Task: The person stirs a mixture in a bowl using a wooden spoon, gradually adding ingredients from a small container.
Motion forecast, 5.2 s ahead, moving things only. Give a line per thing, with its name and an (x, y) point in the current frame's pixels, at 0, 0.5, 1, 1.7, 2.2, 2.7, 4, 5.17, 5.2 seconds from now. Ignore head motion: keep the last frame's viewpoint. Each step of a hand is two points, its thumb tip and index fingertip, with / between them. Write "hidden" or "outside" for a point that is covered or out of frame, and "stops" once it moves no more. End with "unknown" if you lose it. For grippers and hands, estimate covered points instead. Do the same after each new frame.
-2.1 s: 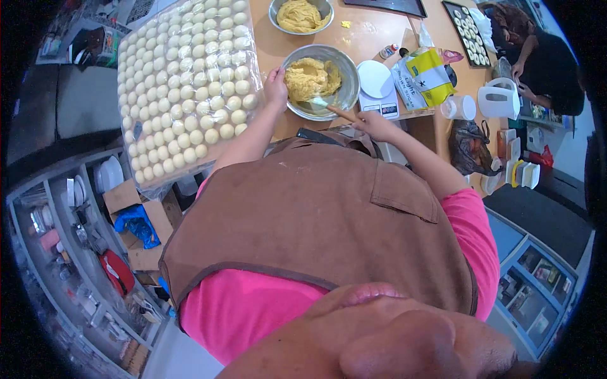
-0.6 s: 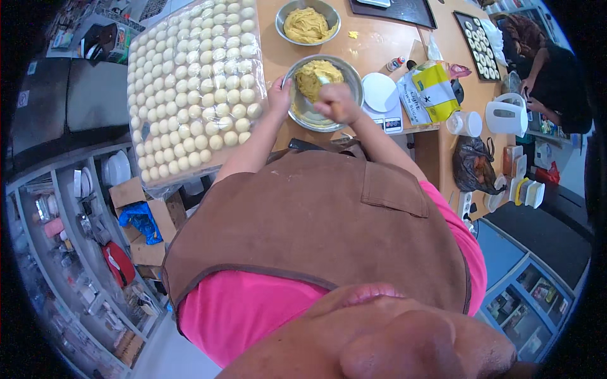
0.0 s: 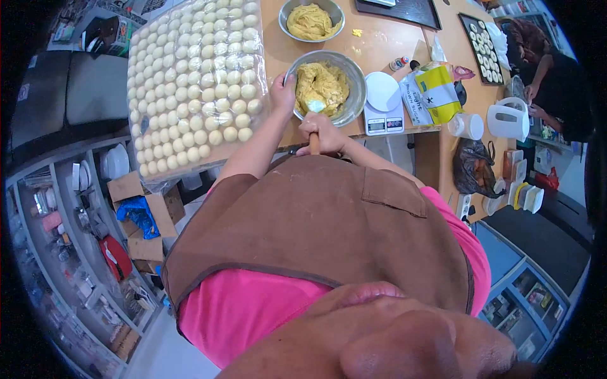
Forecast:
green spatula with wooden handle: (315, 128) (375, 85) (323, 116) (360, 62) (370, 98) (372, 107) (349, 95) (354, 120) (355, 119)
left hand: (292, 73)/(292, 69) (291, 72)/(290, 69) (292, 73)/(292, 69) (296, 71)/(295, 68) (295, 73)/(294, 70) (287, 55)/(288, 53) (294, 63)/(296, 58) stops
right hand: (299, 155)/(315, 136) (396, 69)/(395, 85) (304, 131)/(321, 123) (353, 48)/(355, 64) (408, 72)/(395, 84) (418, 97)/(417, 94) (364, 108)/(352, 86) (374, 143)/(368, 127) (375, 144)/(371, 126)

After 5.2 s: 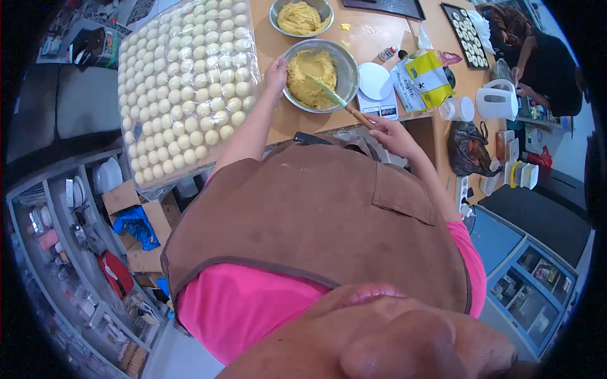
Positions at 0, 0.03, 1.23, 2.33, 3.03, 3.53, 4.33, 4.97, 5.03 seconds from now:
green spatula with wooden handle: (351, 109) (351, 108) (359, 67) (335, 105) (343, 96) (331, 115) (375, 78) (358, 82) (358, 72)
left hand: (285, 57)/(288, 52) (286, 56)/(289, 52) (295, 57)/(298, 52) (280, 89)/(278, 88) (288, 98)/(281, 78) (291, 97)/(284, 79) (280, 80)/(277, 73) (280, 74)/(279, 69) (281, 72)/(281, 67)
right hand: (372, 129)/(365, 115) (373, 130)/(367, 114) (392, 75)/(369, 64) (354, 113)/(341, 116) (353, 107)/(360, 110) (347, 121)/(339, 134) (401, 90)/(405, 84) (387, 96)/(380, 83) (392, 86)/(380, 72)

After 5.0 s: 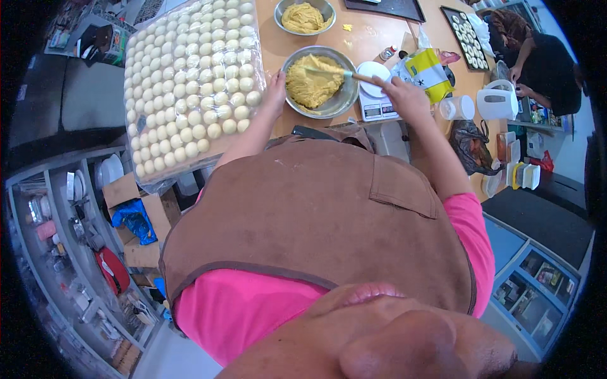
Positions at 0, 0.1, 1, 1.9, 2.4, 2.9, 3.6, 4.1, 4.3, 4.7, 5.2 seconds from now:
green spatula with wooden handle: (358, 77) (359, 68) (343, 118) (353, 87) (352, 91) (350, 93) (347, 85) (342, 71) (334, 53) (365, 82) (341, 112)
left hand: (283, 71)/(283, 67) (284, 69)/(285, 64) (285, 73)/(291, 68) (282, 71)/(285, 68) (294, 84)/(270, 59) (268, 86)/(246, 64) (292, 97)/(291, 96) (289, 91)/(287, 89) (286, 92)/(286, 86) (289, 89)/(285, 86) (298, 91)/(295, 85)
right hand: (387, 91)/(380, 78) (392, 81)/(380, 68) (361, 120)/(358, 127) (371, 101)/(377, 99) (365, 102)/(372, 104) (363, 104)/(370, 107) (363, 101)/(368, 103) (375, 71)/(367, 65) (368, 53)/(354, 46) (382, 86)/(384, 84) (357, 113)/(353, 124)

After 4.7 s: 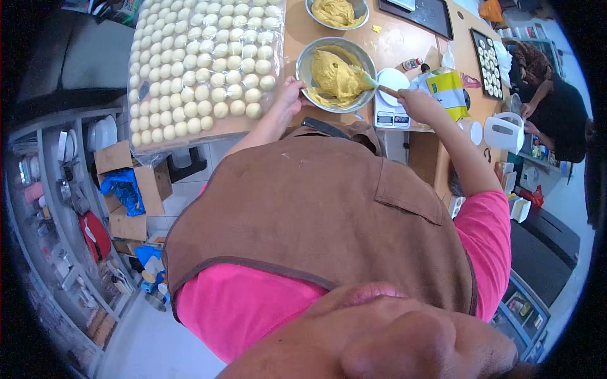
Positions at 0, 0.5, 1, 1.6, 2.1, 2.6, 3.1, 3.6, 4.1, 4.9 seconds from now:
green spatula with wooden handle: (385, 89) (356, 114) (358, 87) (358, 87) (346, 101) (377, 101) (373, 61) (386, 73) (375, 106) (357, 91)
right hand: (402, 97)/(403, 95) (371, 118)/(364, 128) (373, 99)/(369, 87) (370, 99)/(364, 85) (362, 111)/(355, 102) (406, 117)/(398, 104) (409, 66)/(384, 55) (411, 76)/(398, 67) (394, 105)/(386, 105) (377, 102)/(370, 94)

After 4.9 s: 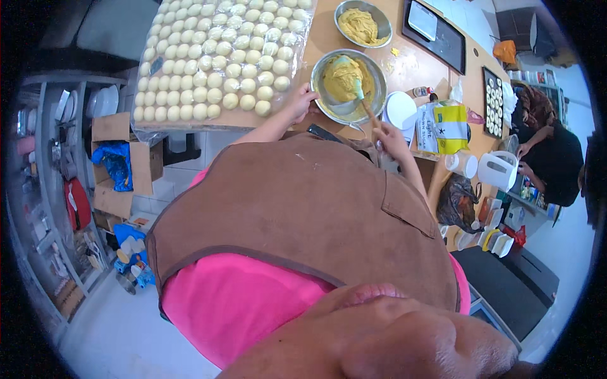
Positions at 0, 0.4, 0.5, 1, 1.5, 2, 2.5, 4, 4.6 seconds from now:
green spatula with wooden handle: (366, 108) (378, 101) (375, 106) (355, 119) (395, 113) (392, 84) (384, 124) (344, 117) (345, 118)
left hand: (318, 92)/(319, 87) (317, 90)/(319, 85) (318, 91)/(319, 85) (318, 89)/(320, 83) (314, 86)/(319, 79) (315, 83)/(316, 79) (317, 87)/(317, 82) (316, 98)/(306, 69) (316, 102)/(310, 75)
right hand: (383, 122)/(378, 113) (395, 122)/(390, 109) (388, 120)/(386, 107) (376, 134)/(369, 126) (427, 133)/(417, 118) (421, 97)/(413, 89) (411, 134)/(399, 125) (359, 135)/(348, 134) (358, 137)/(349, 133)

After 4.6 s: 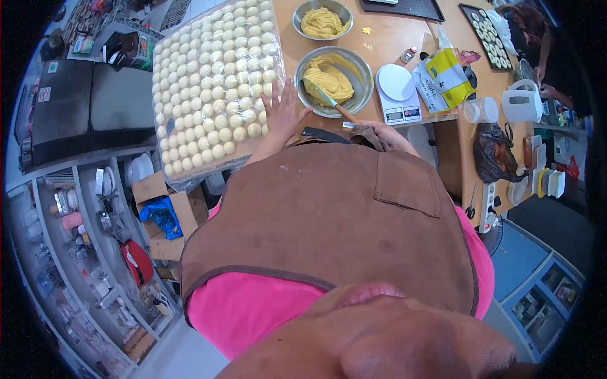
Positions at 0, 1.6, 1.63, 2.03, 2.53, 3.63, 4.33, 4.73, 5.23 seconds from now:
green spatula with wooden handle: (342, 111) (352, 104) (354, 104) (369, 105) (355, 104) (352, 108) (344, 105) (357, 111) (343, 103)
left hand: (311, 107)/(294, 86) (303, 99)/(299, 91) (304, 99)/(299, 90) (303, 99)/(291, 84) (304, 101)/(295, 84) (299, 74)/(300, 62) (308, 95)/(298, 86) (295, 78)/(295, 67) (298, 90)/(293, 75)
right hand: (362, 124)/(352, 124) (375, 114)/(370, 116) (377, 114)/(373, 113) (397, 105)/(390, 105) (381, 108)/(374, 108) (377, 115)/(378, 122) (364, 116)/(357, 117) (383, 117)/(378, 116) (360, 109)/(354, 110)

